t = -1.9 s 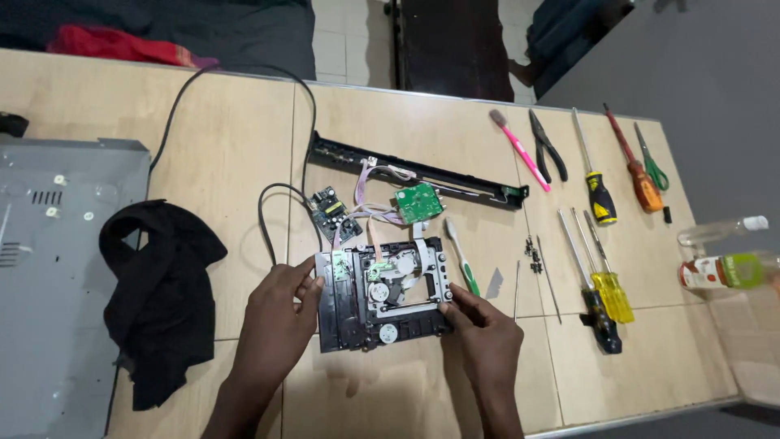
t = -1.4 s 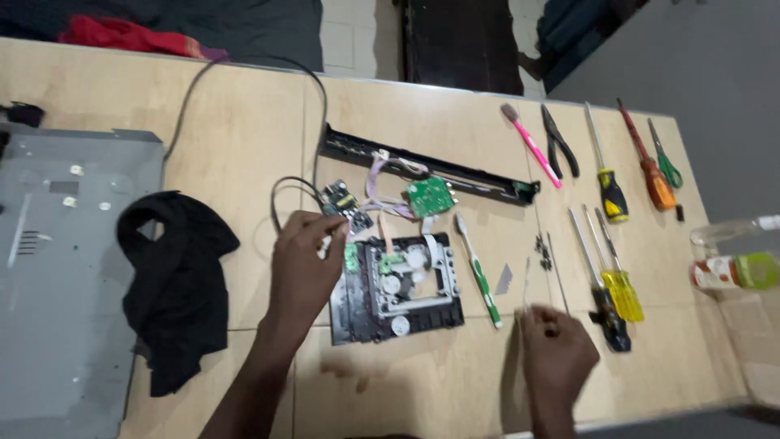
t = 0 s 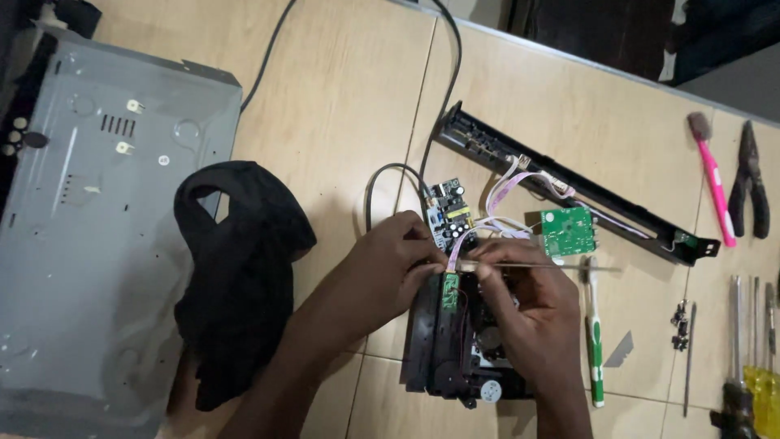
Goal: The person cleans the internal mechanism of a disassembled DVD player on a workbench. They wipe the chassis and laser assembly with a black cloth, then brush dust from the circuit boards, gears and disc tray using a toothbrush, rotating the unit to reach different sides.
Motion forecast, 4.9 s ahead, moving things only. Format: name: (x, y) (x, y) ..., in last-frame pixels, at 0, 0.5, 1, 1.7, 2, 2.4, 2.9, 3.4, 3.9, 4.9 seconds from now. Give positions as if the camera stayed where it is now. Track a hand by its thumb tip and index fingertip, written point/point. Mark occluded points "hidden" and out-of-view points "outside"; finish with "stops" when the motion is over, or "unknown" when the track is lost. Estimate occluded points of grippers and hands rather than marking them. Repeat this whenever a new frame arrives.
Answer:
thin metal rod tool: (542, 266) (542, 258) (540, 270) (533, 275) (534, 276) (544, 277) (533, 276) (542, 279) (544, 286) (544, 275)

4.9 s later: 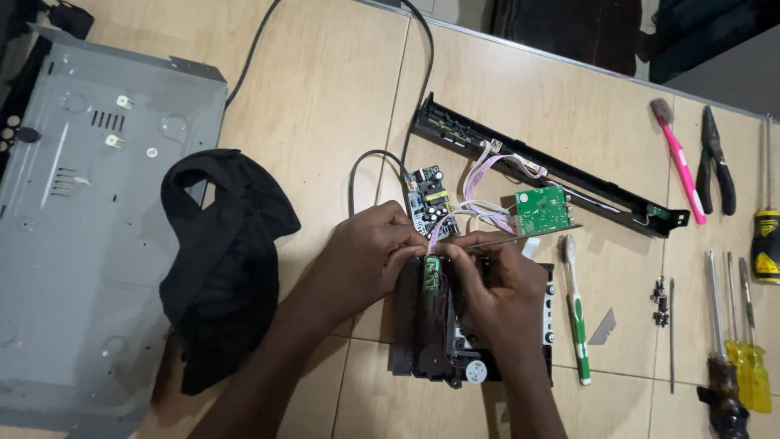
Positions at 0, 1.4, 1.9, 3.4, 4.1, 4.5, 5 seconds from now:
black DVD drive mechanism: (470, 318) (474, 322) (475, 321) (473, 323) (488, 338) (487, 329) (483, 335)
thin metal rod tool: (512, 239) (570, 282) (564, 277) (567, 277) (563, 289) (571, 289) (657, 300)
left hand: (424, 250)/(415, 253) (420, 248)/(426, 253) (420, 247)/(426, 251) (419, 252)/(426, 253) (474, 317)/(479, 299) (471, 307)/(477, 297) (466, 318)/(470, 303)
right hand: (449, 246)/(455, 245) (507, 285)/(505, 275) (501, 284)/(497, 276) (506, 286)/(502, 281) (507, 292)/(502, 287) (511, 288)/(507, 284) (609, 336)/(620, 315)

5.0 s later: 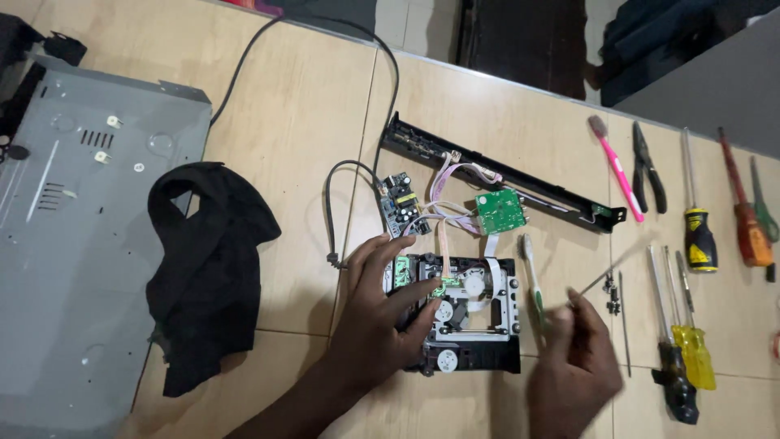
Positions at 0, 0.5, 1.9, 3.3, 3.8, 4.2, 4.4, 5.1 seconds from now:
thin metal rod tool: (601, 278) (583, 306) hidden hidden hidden hidden hidden hidden
green and white toothbrush: (537, 298) (537, 298) (517, 274) (513, 269) (517, 274) (550, 275) (506, 248) (482, 245)
left hand: (434, 300)/(437, 285) (440, 308)/(441, 285) (435, 305)/(437, 305) (433, 305)/(433, 304) (431, 306)/(433, 308) (430, 303)/(432, 303) (424, 305)/(418, 275) (405, 289)/(387, 242)
right hand: (563, 312)/(570, 293) (568, 343)/(581, 336) (579, 265)/(555, 273) (579, 254)/(557, 269) (586, 256)/(564, 271) (615, 273)/(598, 281) (580, 245)/(560, 252) (535, 220)/(520, 238)

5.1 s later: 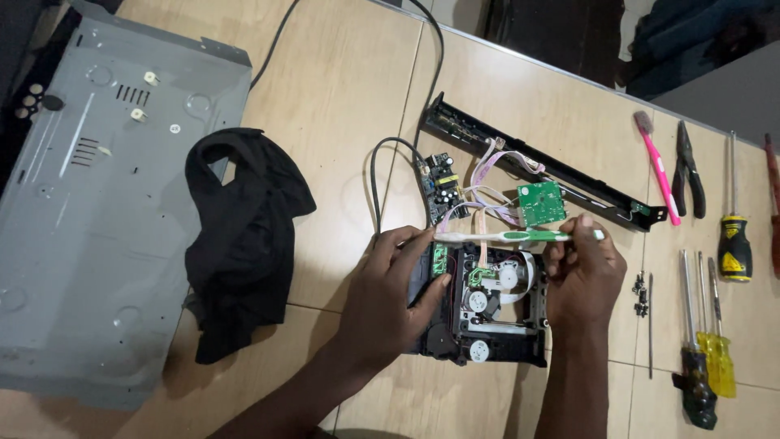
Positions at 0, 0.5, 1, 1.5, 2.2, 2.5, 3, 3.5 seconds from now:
green and white toothbrush: (518, 237) (513, 239) (501, 237) (518, 239) (521, 238) (521, 240) (504, 234) (518, 235)
left hand: (446, 276)/(431, 226) (448, 278)/(415, 216) (449, 278)/(417, 218) (450, 278)/(417, 220) (451, 277)/(415, 216) stops
right hand: (583, 216)/(564, 232) (576, 217)/(557, 233) (562, 217)/(551, 240) (574, 221)/(557, 230) (574, 221)/(560, 235) (570, 223)/(560, 240) (558, 215)/(551, 235) (570, 216)/(560, 232)

